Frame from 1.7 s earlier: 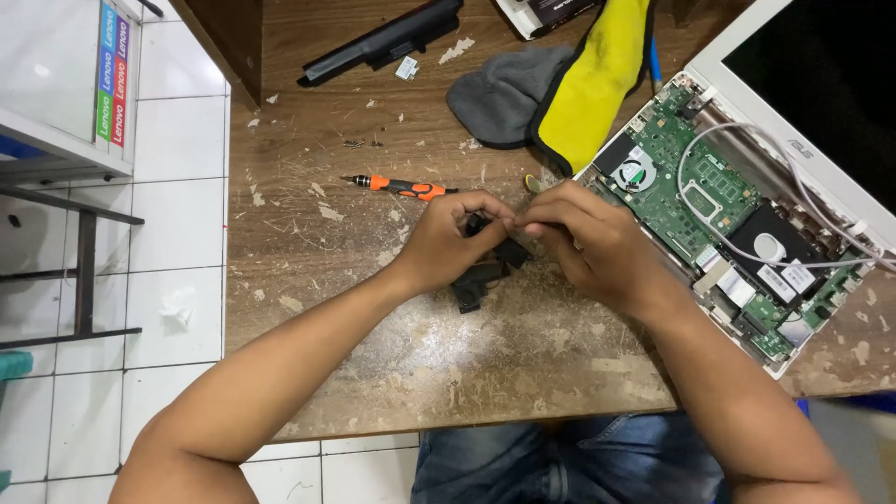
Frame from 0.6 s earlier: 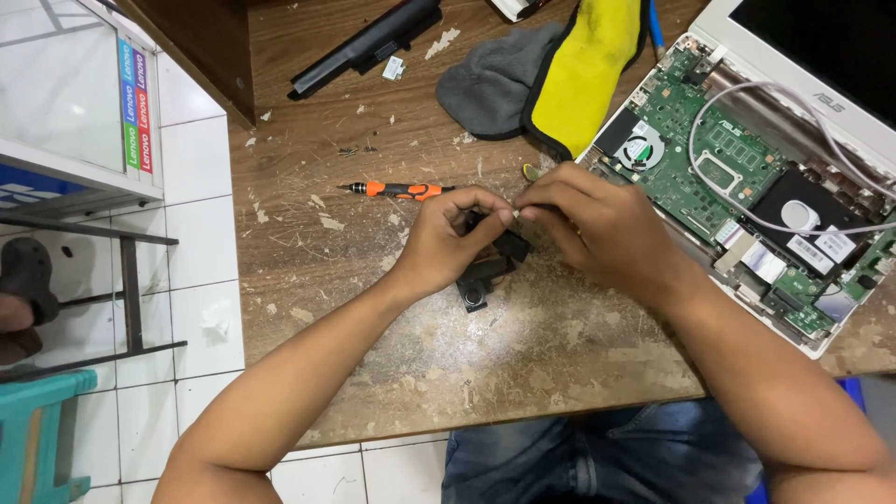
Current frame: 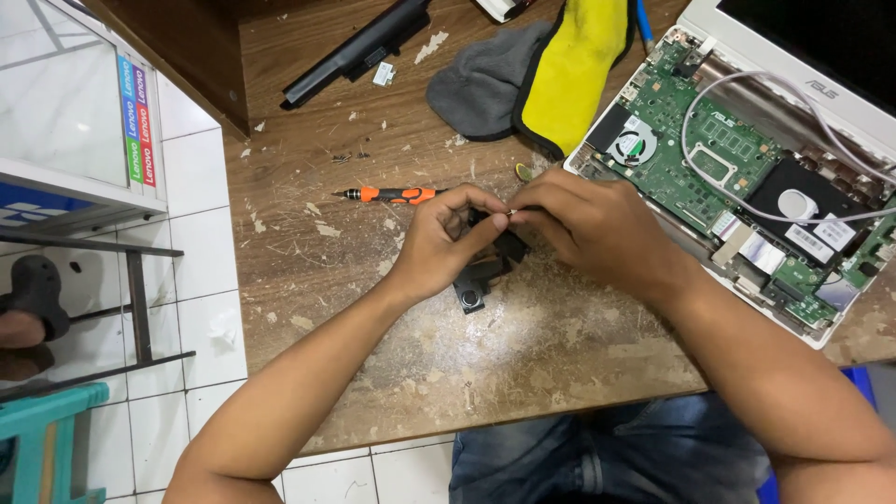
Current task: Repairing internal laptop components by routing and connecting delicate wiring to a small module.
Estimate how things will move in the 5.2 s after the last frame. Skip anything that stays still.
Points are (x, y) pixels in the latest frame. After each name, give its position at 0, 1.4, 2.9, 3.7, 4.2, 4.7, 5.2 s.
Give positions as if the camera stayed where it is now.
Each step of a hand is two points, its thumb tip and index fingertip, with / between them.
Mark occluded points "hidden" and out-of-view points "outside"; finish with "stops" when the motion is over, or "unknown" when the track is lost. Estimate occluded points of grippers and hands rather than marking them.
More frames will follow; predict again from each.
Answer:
black wired laptop speaker assembly: (507, 245) (488, 219) (477, 222) (469, 221) stops
black and yellow utility knife: hidden (551, 211) (548, 216) (573, 225) hidden hidden hidden
left hand: (508, 219)/(509, 206) (516, 243)/(514, 206) (504, 226)/(503, 221) (502, 226)/(504, 227) (497, 233)/(500, 232) stops
right hand: (516, 212)/(512, 208) (527, 207)/(524, 209) (526, 218)/(523, 219) (526, 208)/(519, 206) (512, 230)/(504, 229) (512, 224)/(507, 223) (518, 216)/(511, 212)

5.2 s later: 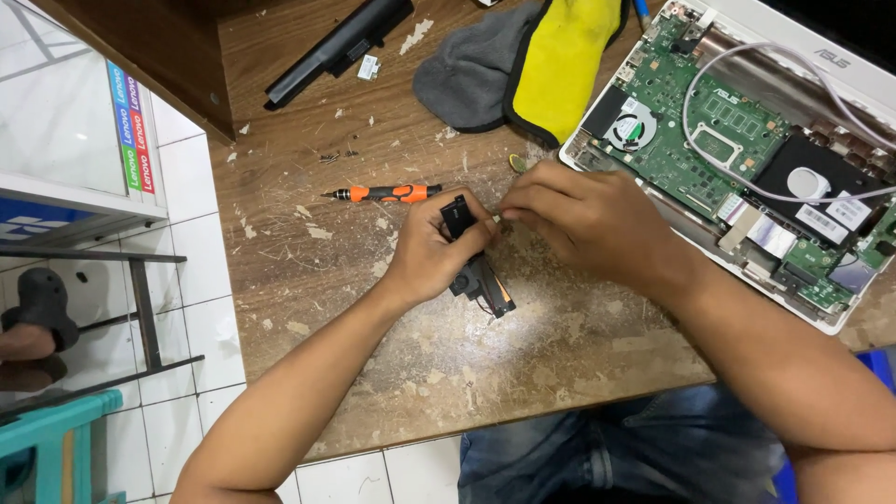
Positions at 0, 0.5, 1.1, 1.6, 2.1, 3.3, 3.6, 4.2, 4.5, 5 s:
left hand: (491, 227)/(497, 230) (492, 230)/(496, 234) (492, 229)/(495, 234) (491, 229)/(494, 234) (491, 227)/(497, 230) (500, 228)/(502, 227) (500, 227)/(503, 224) (505, 222)/(506, 221) (506, 226)/(507, 221) (506, 230)/(513, 219)
right hand: (511, 211)/(504, 207) (511, 211)/(503, 210) (502, 229)/(494, 227) (511, 216)/(503, 218) (513, 214)/(503, 212) (513, 201)/(506, 200) (511, 213)/(500, 212) (505, 220)/(494, 221) (514, 202)/(504, 202) (515, 205)/(505, 203)

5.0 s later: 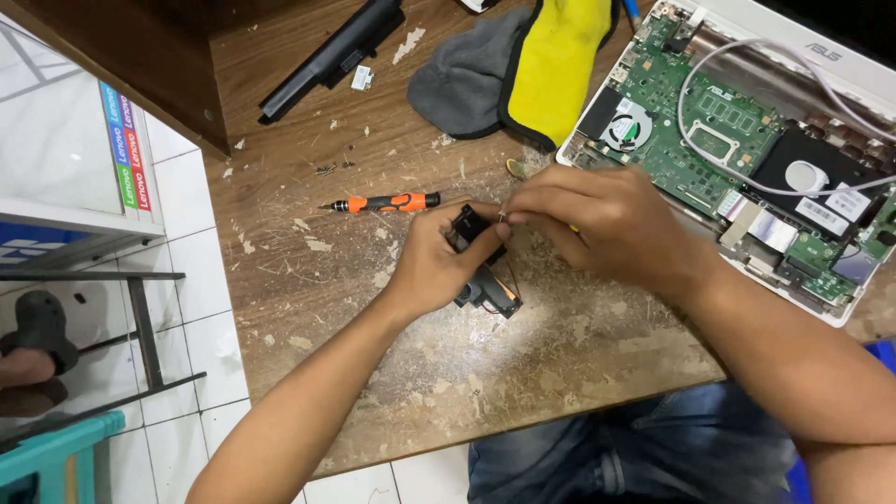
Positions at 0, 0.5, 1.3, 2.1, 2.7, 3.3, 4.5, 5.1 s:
black and yellow utility knife: (571, 227) (565, 221) (555, 212) (560, 216) (532, 224) (535, 214) (544, 211) (541, 223)
right hand: (516, 210)/(505, 209) (519, 213)/(514, 207) (518, 208)/(509, 199) (520, 211)/(514, 202) (506, 232)/(505, 223) (508, 223)/(514, 224) (518, 208)/(518, 207) (503, 232)/(507, 221)

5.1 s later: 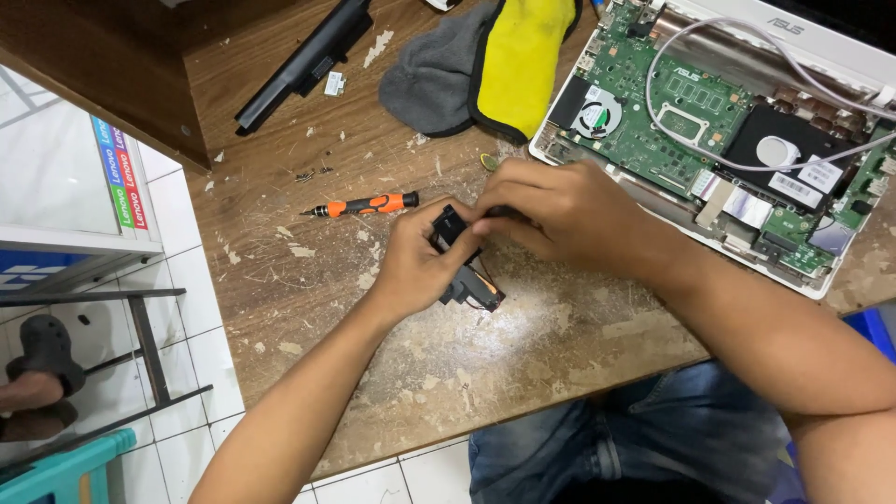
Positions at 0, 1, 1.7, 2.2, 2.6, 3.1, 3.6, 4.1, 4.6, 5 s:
black and yellow utility knife: (512, 214) (507, 209) (526, 212) (520, 234) (525, 238) (524, 229) (529, 220) (533, 211) (529, 214) (525, 224)
left hand: (486, 230)/(484, 232) (491, 236)/(484, 237) (475, 214)/(488, 219) (472, 214)/(477, 215) (470, 214)/(474, 212) (474, 215)/(477, 213) (472, 211)/(474, 210) (474, 212)/(475, 213) (473, 214)/(474, 216) (474, 212)/(475, 207)
right hand: (475, 225)/(480, 215) (482, 225)/(492, 220) (480, 215)/(472, 211) (491, 225)/(504, 236) (491, 230)/(512, 244) (490, 223)/(506, 234) (496, 212)/(509, 225) (503, 205)/(516, 217) (498, 211)/(508, 218) (491, 226)/(488, 223)

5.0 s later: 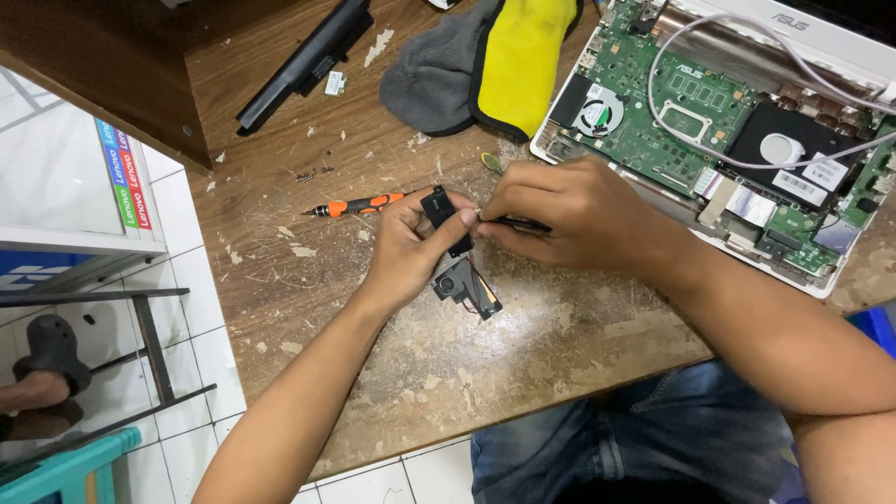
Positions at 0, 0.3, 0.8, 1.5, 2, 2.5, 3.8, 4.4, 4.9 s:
black wired laptop speaker assembly: (447, 221) (446, 224) (451, 228) (450, 226) (445, 225) (444, 226) (454, 222) (460, 211) (462, 211)
black and yellow utility knife: (526, 224) (526, 225) (522, 225) (516, 197) hidden hidden hidden (519, 193) (520, 192)
left hand: (475, 212)/(476, 207) (478, 222)/(476, 205) (484, 230)/(473, 214) (481, 225)/(471, 195) (470, 228)/(456, 196) (467, 226)/(450, 198) (473, 214)/(447, 185) (460, 214)/(456, 173) (463, 217)/(459, 172)
right hand: (492, 227)/(490, 223) (490, 227)/(488, 223) (489, 225)/(488, 220) (484, 200)/(492, 202) (478, 214)/(480, 215) (477, 217)/(481, 220) (483, 205)/(493, 208) (490, 193)/(492, 194) (492, 193)/(495, 193)

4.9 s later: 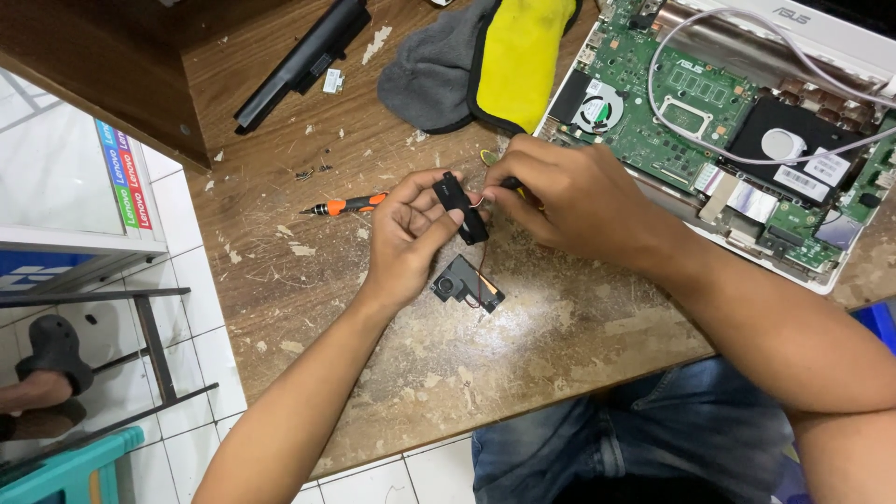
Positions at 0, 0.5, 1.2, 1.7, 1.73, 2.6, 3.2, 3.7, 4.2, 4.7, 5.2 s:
left hand: (462, 215)/(458, 169) (465, 211)/(460, 159) (465, 212)/(462, 164) (456, 207)/(451, 167) (457, 208)/(452, 167) (463, 213)/(458, 172) (465, 216)/(461, 176) (458, 216)/(454, 176) (463, 217)/(457, 180) (469, 221)/(452, 197) (474, 220)/(455, 199)
right hand: (491, 190)/(494, 190) (493, 177)/(474, 180) (489, 181)/(484, 189) (476, 221)/(466, 222) (476, 217)/(468, 217) (475, 204)/(468, 206) (486, 208)/(484, 216) (490, 183)/(482, 197) (491, 192)/(480, 204) (489, 186)/(478, 196) (492, 195)/(478, 209)

